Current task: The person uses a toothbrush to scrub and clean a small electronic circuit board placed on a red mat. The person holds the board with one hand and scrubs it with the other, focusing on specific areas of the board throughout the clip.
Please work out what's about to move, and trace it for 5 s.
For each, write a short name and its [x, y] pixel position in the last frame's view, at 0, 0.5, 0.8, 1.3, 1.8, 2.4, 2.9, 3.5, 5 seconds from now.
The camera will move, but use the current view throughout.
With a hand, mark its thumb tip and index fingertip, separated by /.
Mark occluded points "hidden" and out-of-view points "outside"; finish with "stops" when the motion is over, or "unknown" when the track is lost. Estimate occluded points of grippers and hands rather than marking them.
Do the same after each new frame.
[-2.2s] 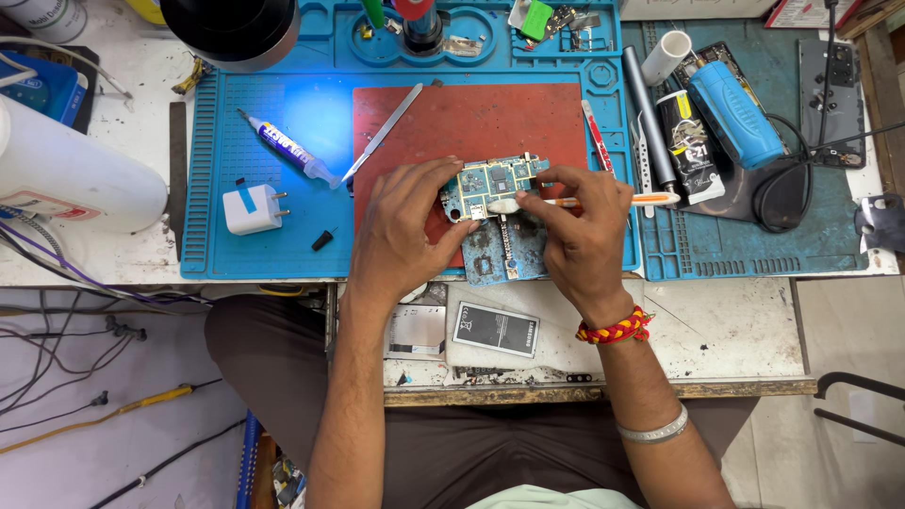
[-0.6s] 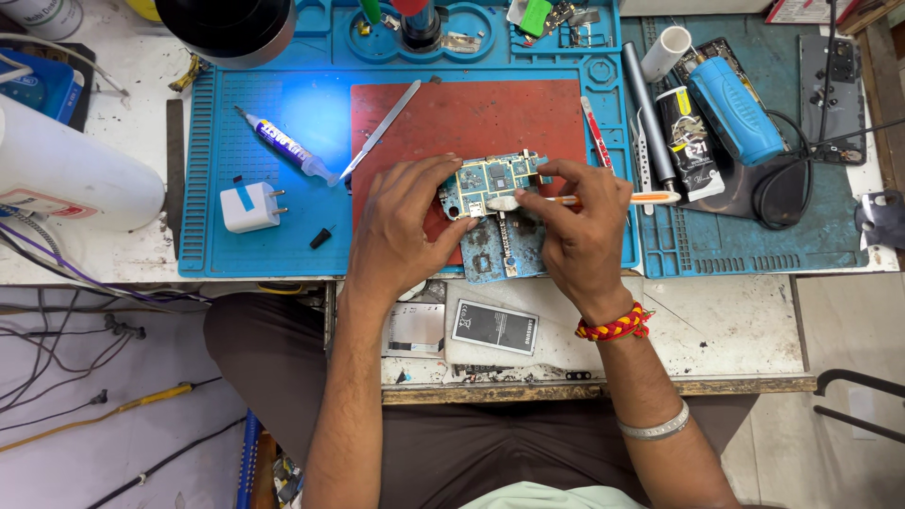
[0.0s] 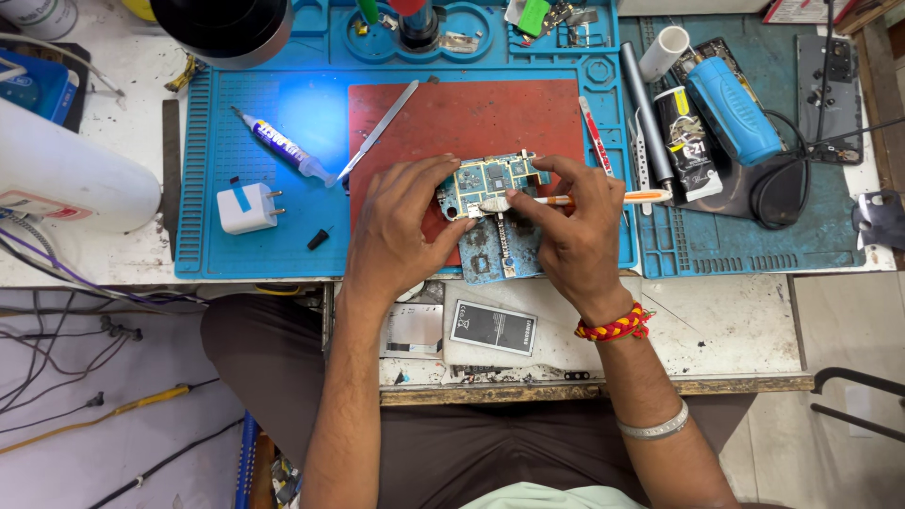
white and orange toothbrush: [574, 199] [580, 198] [586, 197] [579, 195] [582, 190] [581, 188] [578, 175] [548, 224] [544, 242]
left hand: [472, 225]/[454, 162] [469, 225]/[455, 162] [470, 224]/[454, 161] [471, 222]/[456, 157] [466, 222]/[451, 159] [468, 221]/[453, 158] [471, 223]/[454, 158] [498, 196]/[501, 179] [493, 218]/[492, 157]
right hand: [545, 212]/[508, 196] [547, 205]/[511, 193] [552, 203]/[518, 189] [549, 208]/[510, 193] [542, 199]/[513, 183] [545, 198]/[515, 182] [568, 184]/[567, 165] [550, 252]/[538, 216] [568, 293]/[554, 254]

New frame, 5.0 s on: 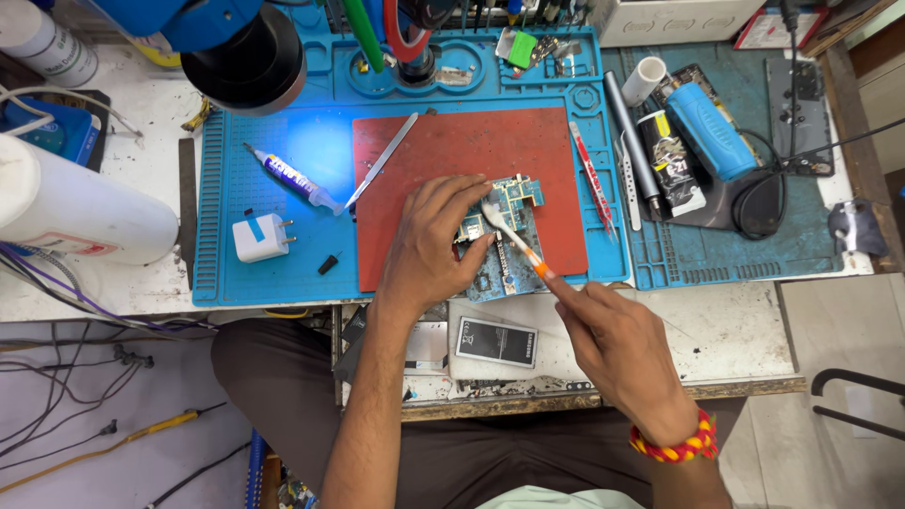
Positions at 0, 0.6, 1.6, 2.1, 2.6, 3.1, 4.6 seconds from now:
white and orange toothbrush: [537, 263] [540, 263] [548, 253] [552, 252] [553, 246] [537, 244] [536, 245]
left hand: [489, 242]/[486, 187] [487, 244]/[486, 186] [490, 253]/[479, 176] [491, 254]/[472, 169] [490, 253]/[472, 170] [487, 255]/[469, 172] [485, 256]/[467, 176]
right hand: [563, 309]/[548, 273] [564, 302]/[547, 270] [583, 292]/[559, 258] [589, 292]/[563, 257] [604, 278]/[568, 251] [578, 270]/[552, 250] [580, 270]/[553, 249]

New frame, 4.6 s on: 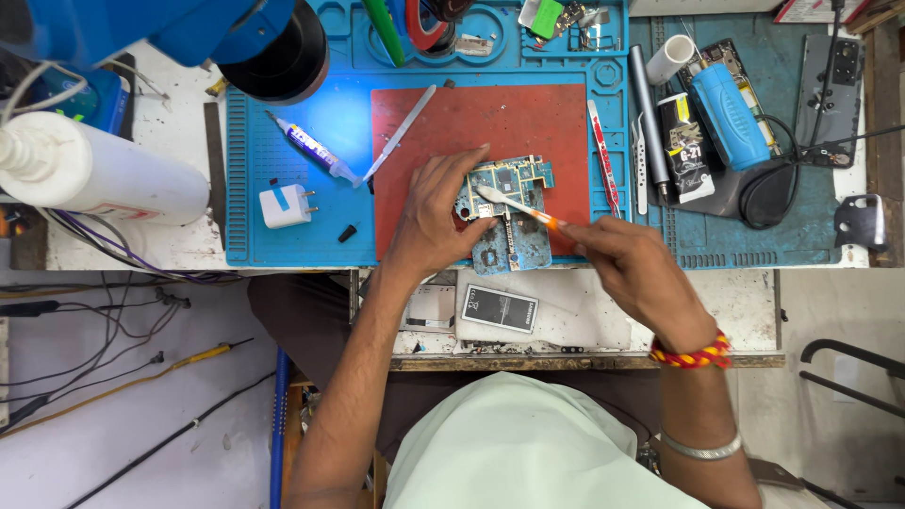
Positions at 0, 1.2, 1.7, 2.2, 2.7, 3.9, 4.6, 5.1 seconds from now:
left hand: [495, 226]/[483, 148] [495, 226]/[484, 147] [495, 225]/[486, 149] [494, 227]/[490, 159] [495, 227]/[493, 162] [492, 228]/[493, 164] [495, 228]/[493, 164] [495, 227]/[496, 177]
right hand: [586, 248]/[562, 225] [597, 253]/[568, 227] [586, 241]/[561, 216] [604, 239]/[581, 216] [583, 231]/[566, 211] [602, 242]/[583, 219] [599, 249]/[577, 220] [600, 243]/[575, 211]

